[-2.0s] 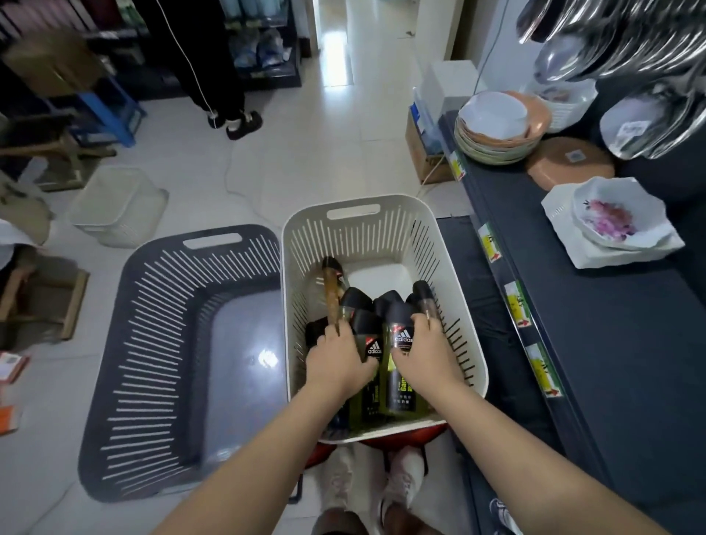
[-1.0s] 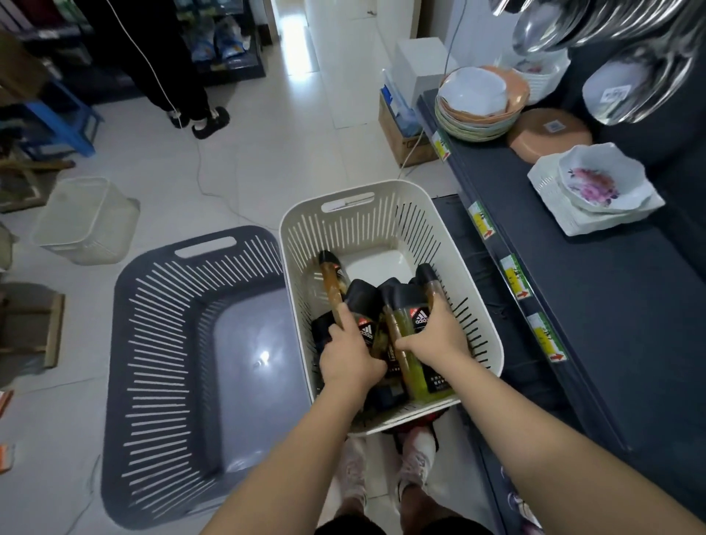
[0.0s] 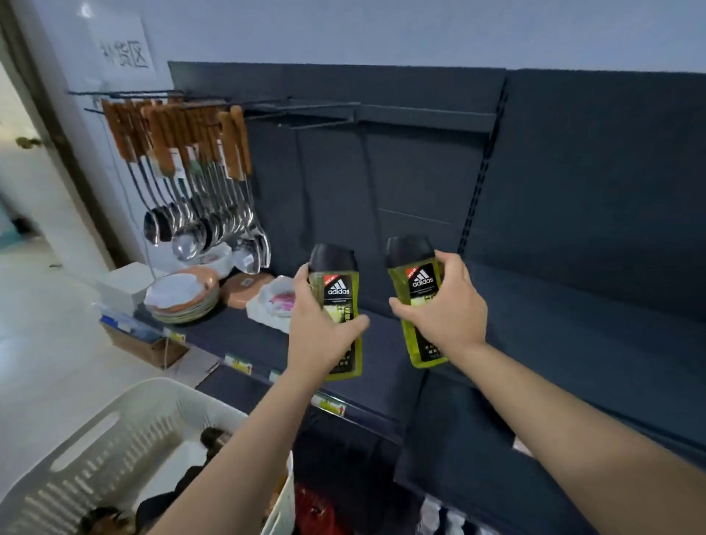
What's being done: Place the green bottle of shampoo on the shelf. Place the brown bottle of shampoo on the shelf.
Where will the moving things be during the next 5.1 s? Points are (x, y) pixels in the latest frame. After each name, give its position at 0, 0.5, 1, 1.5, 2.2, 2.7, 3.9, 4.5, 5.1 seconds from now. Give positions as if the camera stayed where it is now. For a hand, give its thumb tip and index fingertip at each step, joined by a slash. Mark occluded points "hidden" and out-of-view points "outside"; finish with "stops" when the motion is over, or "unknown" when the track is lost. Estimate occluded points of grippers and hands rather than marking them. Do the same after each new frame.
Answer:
green Adidas shampoo bottle: (336, 311) (524, 290) (644, 290) (693, 284) (692, 279) stops
green Adidas shampoo bottle: (419, 301) (603, 299) outside outside outside outside outside stops
green Adidas shampoo bottle: (156, 515) (156, 515) (156, 515) (156, 515) (156, 515) (156, 515) (156, 515) (156, 515) (175, 527)
left hand: (364, 318)/(313, 262) (573, 298)/(530, 227) (702, 295)/(661, 242) outside outside (689, 314)/(662, 287) (407, 316)/(359, 264) (209, 469)/(141, 449) (208, 522)/(123, 514)
right hand: (391, 298)/(431, 256) (597, 290)/(655, 257) outside outside outside outside (413, 303)/(424, 263) (203, 450)/(201, 422) (211, 479)/(206, 456)

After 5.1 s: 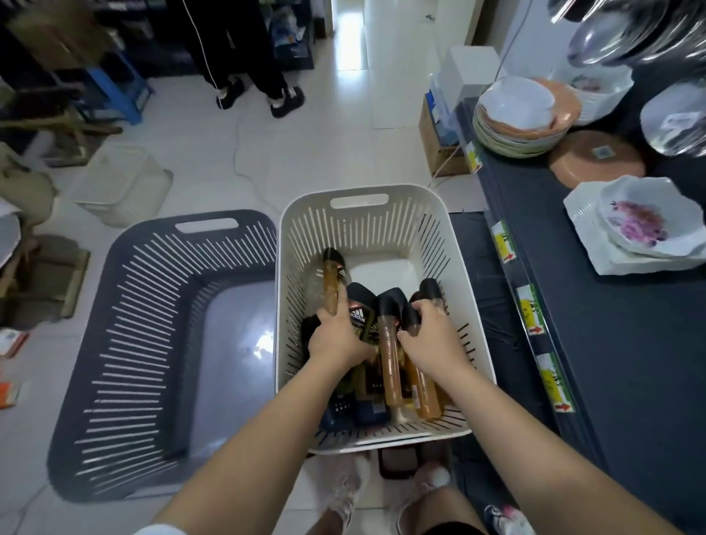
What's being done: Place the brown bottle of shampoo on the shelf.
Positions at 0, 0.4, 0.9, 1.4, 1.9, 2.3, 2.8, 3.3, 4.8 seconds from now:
green Adidas shampoo bottle: (355, 329) (336, 300) (331, 292) (295, 297) (406, 292) hidden hidden hidden hidden
amber-brown Adidas shampoo bottle: (389, 353) (388, 351) (379, 357) (382, 366) (508, 355) hidden hidden hidden hidden
left hand: (374, 350)/(338, 281) (359, 308)/(314, 266) (359, 304)/(326, 254) (323, 312)/(294, 248) (448, 301)/(423, 215) outside unknown
right hand: (400, 328)/(410, 303) (385, 343)/(386, 336) (367, 343)/(402, 325) (366, 359)/(365, 357) (512, 274)/(479, 285) unknown

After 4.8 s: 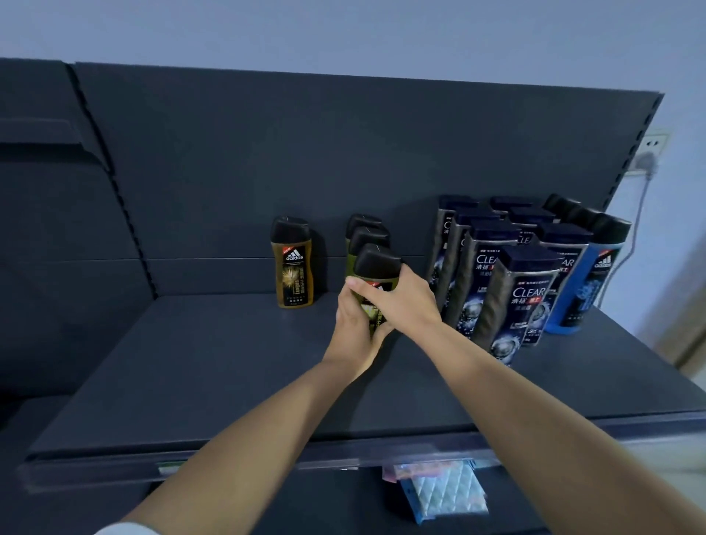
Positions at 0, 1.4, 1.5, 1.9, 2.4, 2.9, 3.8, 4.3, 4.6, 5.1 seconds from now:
amber-brown Adidas shampoo bottle: hidden outside outside outside outside outside outside outside outside (252, 312)
amber-brown Adidas shampoo bottle: outside outside outside outside outside outside outside outside (48, 351) (310, 317)
right hand: (346, 280)/(378, 276) outside outside outside outside outside outside outside (13, 367)/(91, 323) (274, 330)/(327, 303)

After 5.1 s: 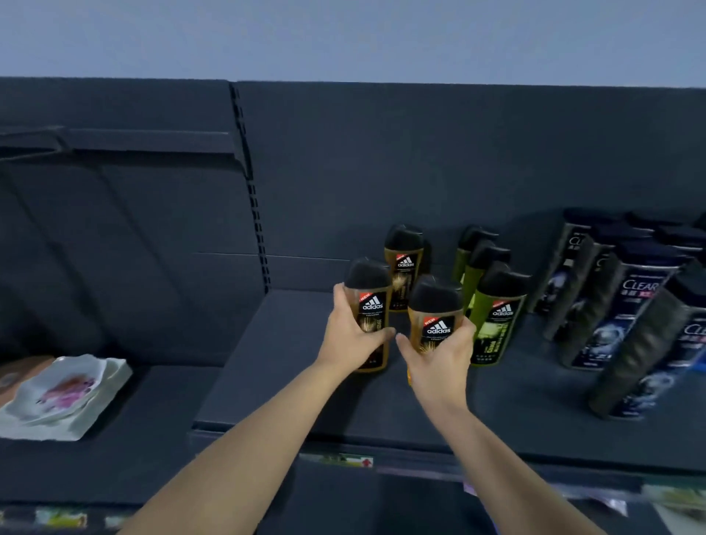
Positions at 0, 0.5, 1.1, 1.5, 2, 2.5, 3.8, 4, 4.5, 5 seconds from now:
amber-brown Adidas shampoo bottle: (368, 315) (387, 289) (400, 271) (404, 277) stops
amber-brown Adidas shampoo bottle: (435, 329) (426, 316) (418, 309) (411, 306) (415, 312) stops
left hand: (392, 331)/(365, 291) (409, 312)/(398, 273) (408, 301)/(410, 285) (399, 311)/(401, 288) (283, 340)/(269, 310) outside outside outside outside outside
right hand: (397, 337)/(448, 316) (393, 329)/(438, 306) (388, 326)/(434, 305) (382, 325)/(429, 302) (342, 331)/(424, 310) outside outside outside outside outside

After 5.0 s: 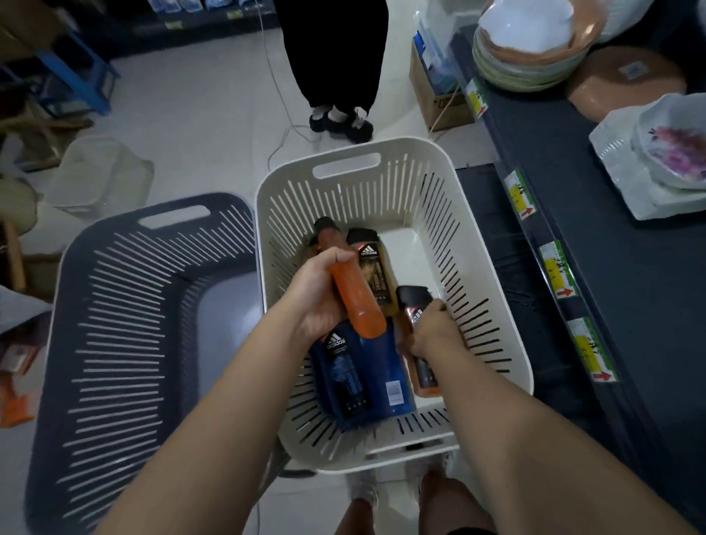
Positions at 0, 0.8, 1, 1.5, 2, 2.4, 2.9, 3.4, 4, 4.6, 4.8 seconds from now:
orange Adidas shampoo bottle: (351, 280) (635, 148) hidden hidden hidden hidden hidden hidden hidden hidden hidden
orange Adidas shampoo bottle: (420, 338) outside hidden hidden hidden hidden hidden hidden hidden hidden hidden
left hand: (356, 259)/(365, 263) outside/(683, 57) unknown
right hand: (393, 346)/(434, 311) outside unknown

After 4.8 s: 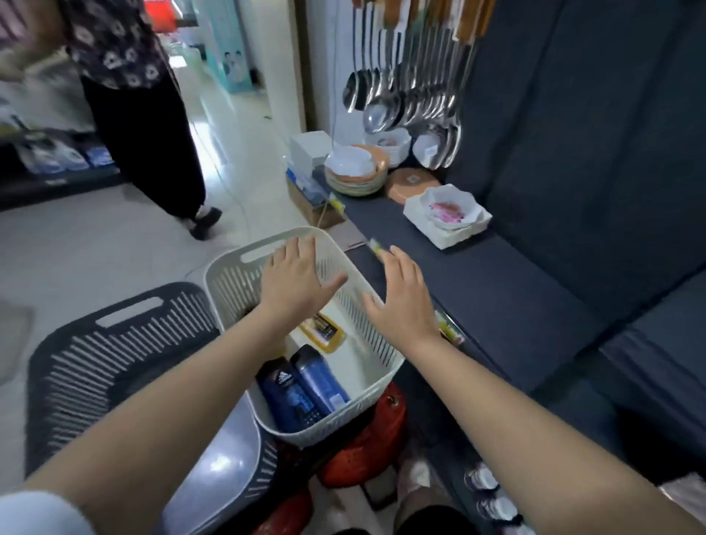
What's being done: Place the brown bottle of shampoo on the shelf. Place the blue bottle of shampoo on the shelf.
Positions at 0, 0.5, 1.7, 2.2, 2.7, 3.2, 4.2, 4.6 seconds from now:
blue Adidas shampoo bottle: (290, 394) (290, 394) (301, 375) (315, 290) (548, 208) outside outside outside
blue Adidas shampoo bottle: (320, 378) (320, 378) (332, 350) (380, 276) (637, 250) outside outside outside
left hand: (346, 268)/(308, 231) (312, 368)/(274, 333) (326, 388)/(268, 353) (346, 304)/(323, 297) (553, 245)/(524, 202) outside outside outside
right hand: (367, 291)/(382, 250) (318, 365)/(324, 354) (316, 365)/(327, 360) (354, 260)/(390, 261) (592, 217)/(663, 231) outside outside outside

